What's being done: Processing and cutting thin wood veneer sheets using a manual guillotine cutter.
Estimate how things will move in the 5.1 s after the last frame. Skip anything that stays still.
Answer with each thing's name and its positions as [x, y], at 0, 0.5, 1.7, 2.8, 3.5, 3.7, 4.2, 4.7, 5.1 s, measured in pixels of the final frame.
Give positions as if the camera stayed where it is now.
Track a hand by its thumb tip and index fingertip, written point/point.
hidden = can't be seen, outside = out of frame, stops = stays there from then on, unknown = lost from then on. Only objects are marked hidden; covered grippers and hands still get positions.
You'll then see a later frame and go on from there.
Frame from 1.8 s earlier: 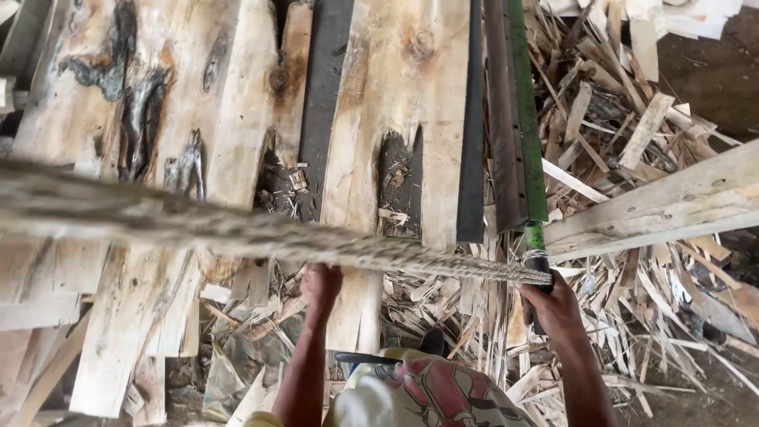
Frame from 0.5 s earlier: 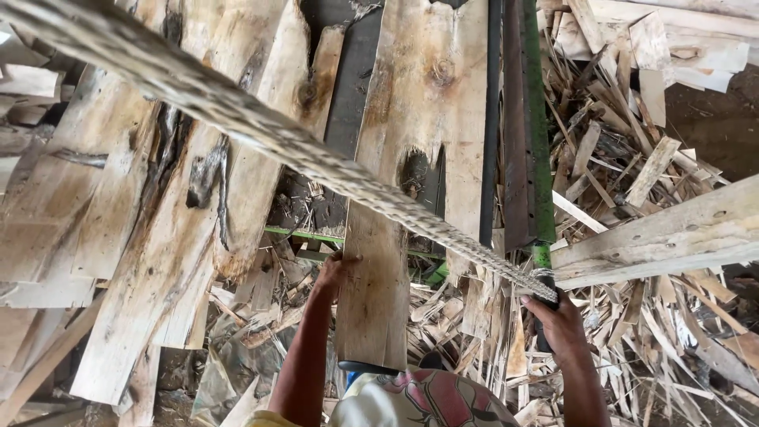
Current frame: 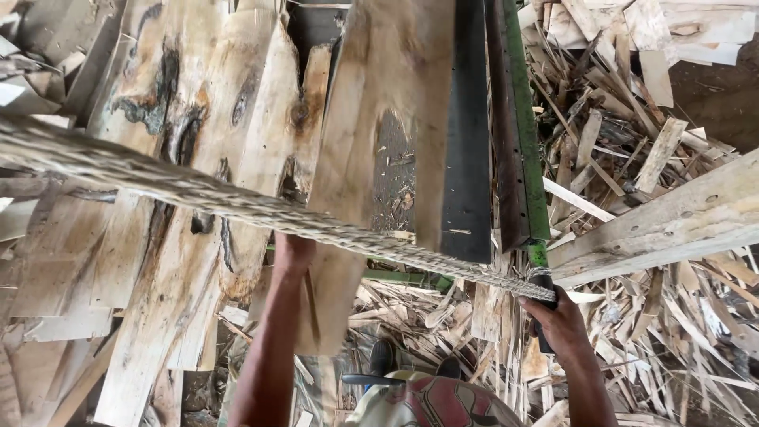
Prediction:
forked veneer sheet with a knot: [385, 101] [422, 76] [427, 112] [428, 120] [427, 103] [437, 99] [426, 96] [423, 112] [417, 110]
green guillotine blade arm with black handle: [522, 148] [520, 151] [517, 145] [501, 156] [517, 154] [510, 165] [505, 165] [514, 156] [510, 149]
left hand: [289, 216]/[304, 210] [449, 221]/[444, 208] [436, 278]/[429, 263] [433, 279]/[425, 261] [438, 229]/[438, 217] [441, 225]/[440, 215] [433, 231]/[427, 221] [420, 287]/[420, 285] [420, 294]/[419, 285]
right hand: [522, 298]/[529, 295] [521, 297]/[527, 294] [519, 297]/[535, 269] [502, 307]/[513, 296] [528, 299]/[534, 286] [515, 300]/[525, 295] [510, 311]/[516, 301] [512, 300]/[519, 299] [517, 302]/[524, 297]

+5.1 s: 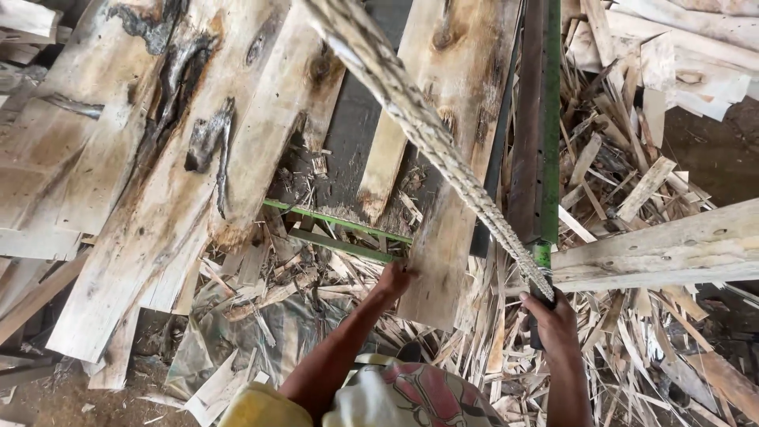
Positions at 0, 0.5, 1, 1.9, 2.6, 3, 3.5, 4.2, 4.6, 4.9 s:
forked veneer sheet with a knot: [457, 89] [458, 94] [450, 107] [465, 137] [473, 106] [417, 109] [390, 115] [380, 172] [344, 165] [308, 196]
green guillotine blade arm with black handle: [537, 148] [545, 153] [557, 157] stops
left hand: [421, 273]/[420, 264] [416, 275]/[417, 267] [425, 277]/[425, 275] [389, 194]/[380, 179] [391, 164]/[390, 153] [368, 178]/[352, 153] [353, 243]/[357, 229] [334, 349]/[328, 338] [341, 340]/[327, 318] [249, 273]/[249, 263]
right hand: [524, 294]/[529, 291] [557, 295]/[542, 285] [464, 294]/[468, 288] [497, 334]/[492, 311] [461, 333]/[461, 325] [364, 350]/[359, 343] [405, 306]/[398, 303] [393, 220]/[391, 219] [402, 216]/[386, 215] [355, 259]/[336, 259]

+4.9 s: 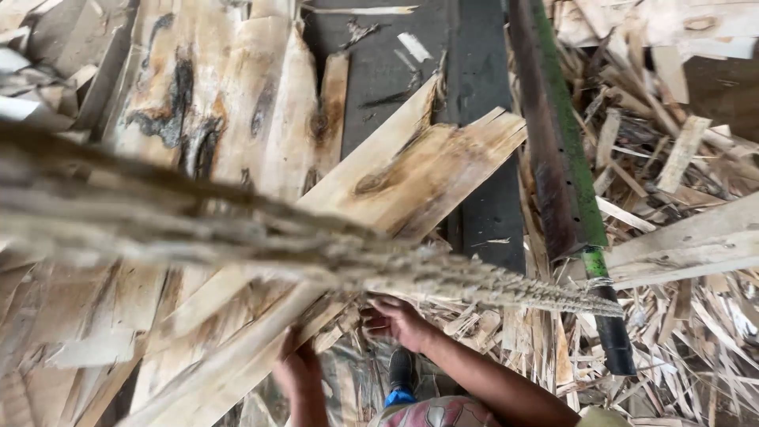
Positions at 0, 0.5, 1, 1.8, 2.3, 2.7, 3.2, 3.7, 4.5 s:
forked veneer sheet with a knot: [326, 243] [313, 233] [300, 222] [298, 264] [330, 251] [365, 252] [370, 250] [375, 259] [372, 249]
green guillotine blade arm with black handle: [563, 154] [563, 154] [563, 154] [563, 154] [563, 154] [563, 154] [563, 154] [574, 177] [554, 179]
right hand: [385, 296]/[367, 298] [500, 291]/[463, 261] [419, 220]/[417, 223] [439, 296]/[438, 297] [485, 314]/[480, 313] [489, 318]/[486, 318] [518, 324]/[508, 328] [596, 323]/[612, 283] [564, 308]/[585, 287]

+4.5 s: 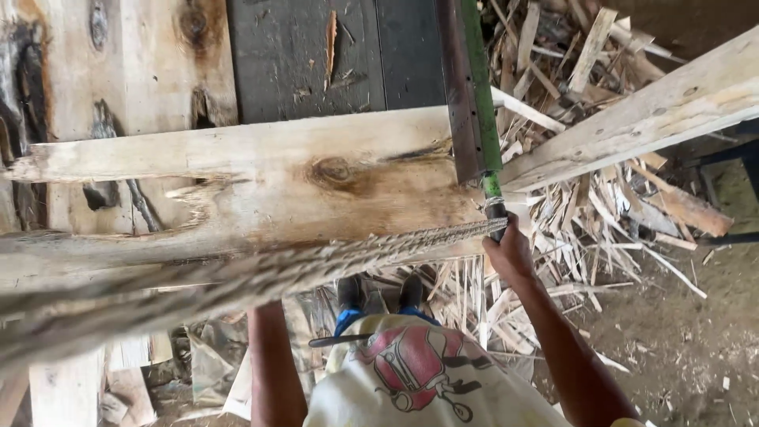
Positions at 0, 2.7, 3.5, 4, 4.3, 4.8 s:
forked veneer sheet with a knot: [291, 202] [266, 166] [302, 151] [286, 118] [137, 42] [183, 116]
green guillotine blade arm with black handle: [472, 101] [467, 60] stops
left hand: [256, 258]/[255, 255] [234, 221]/[234, 216] [302, 222]/[294, 215] [247, 139]/[254, 138] [84, 96]/[92, 86] [275, 185]/[260, 172]

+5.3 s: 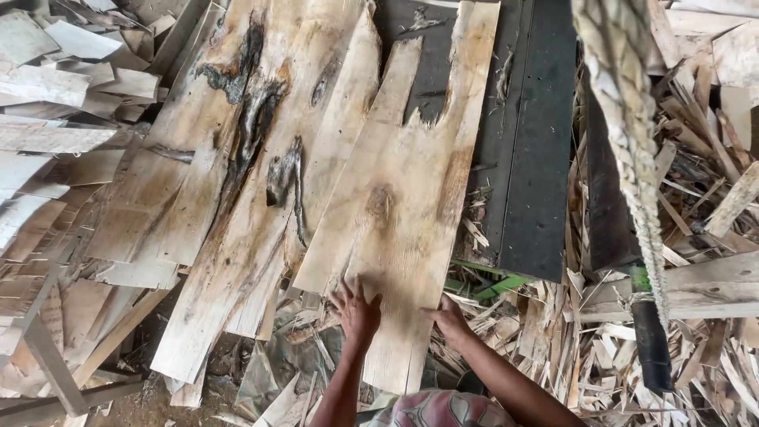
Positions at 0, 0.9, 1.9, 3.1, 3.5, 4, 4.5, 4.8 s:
forked veneer sheet with a knot: [403, 196] [481, 187] [500, 160] [523, 124] [522, 119] [510, 132] [507, 139] [504, 140]
green guillotine blade arm with black handle: [617, 178] [617, 178] [617, 178] [644, 163] [646, 164] [610, 159] [629, 160] [631, 154]
left hand: [382, 297]/[357, 274] [447, 264]/[438, 257] [439, 282]/[425, 255] [454, 215]/[445, 190] [453, 224]/[438, 198] [448, 230]/[437, 207] [437, 240]/[436, 240] [431, 248]/[434, 256]
right hand: [417, 312]/[439, 295] [522, 249]/[525, 240] [567, 330]/[556, 321] [613, 322]/[629, 299] [625, 319]/[635, 308] [583, 324]/[589, 316] [604, 324]/[615, 311] [600, 324]/[613, 309]

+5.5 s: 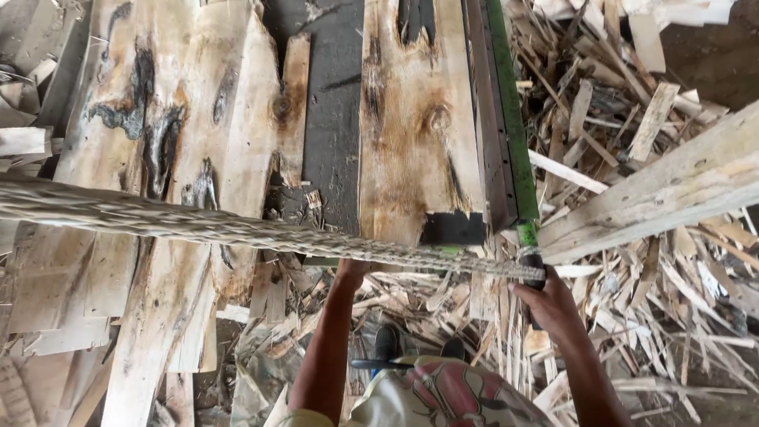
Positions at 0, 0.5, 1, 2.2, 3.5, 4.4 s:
green guillotine blade arm with black handle: [508, 136] [512, 146] [504, 118] [496, 128] [482, 144] [481, 134]
left hand: [370, 252]/[370, 245] [371, 243]/[377, 245] [368, 226]/[375, 227] [410, 261]/[403, 259] [429, 237]/[427, 228] [425, 259]/[425, 249]
right hand: [511, 285]/[526, 261] [511, 285]/[528, 262] [511, 287]/[523, 282] [505, 287]/[518, 275] [497, 283]/[510, 272] [497, 293]/[509, 285]

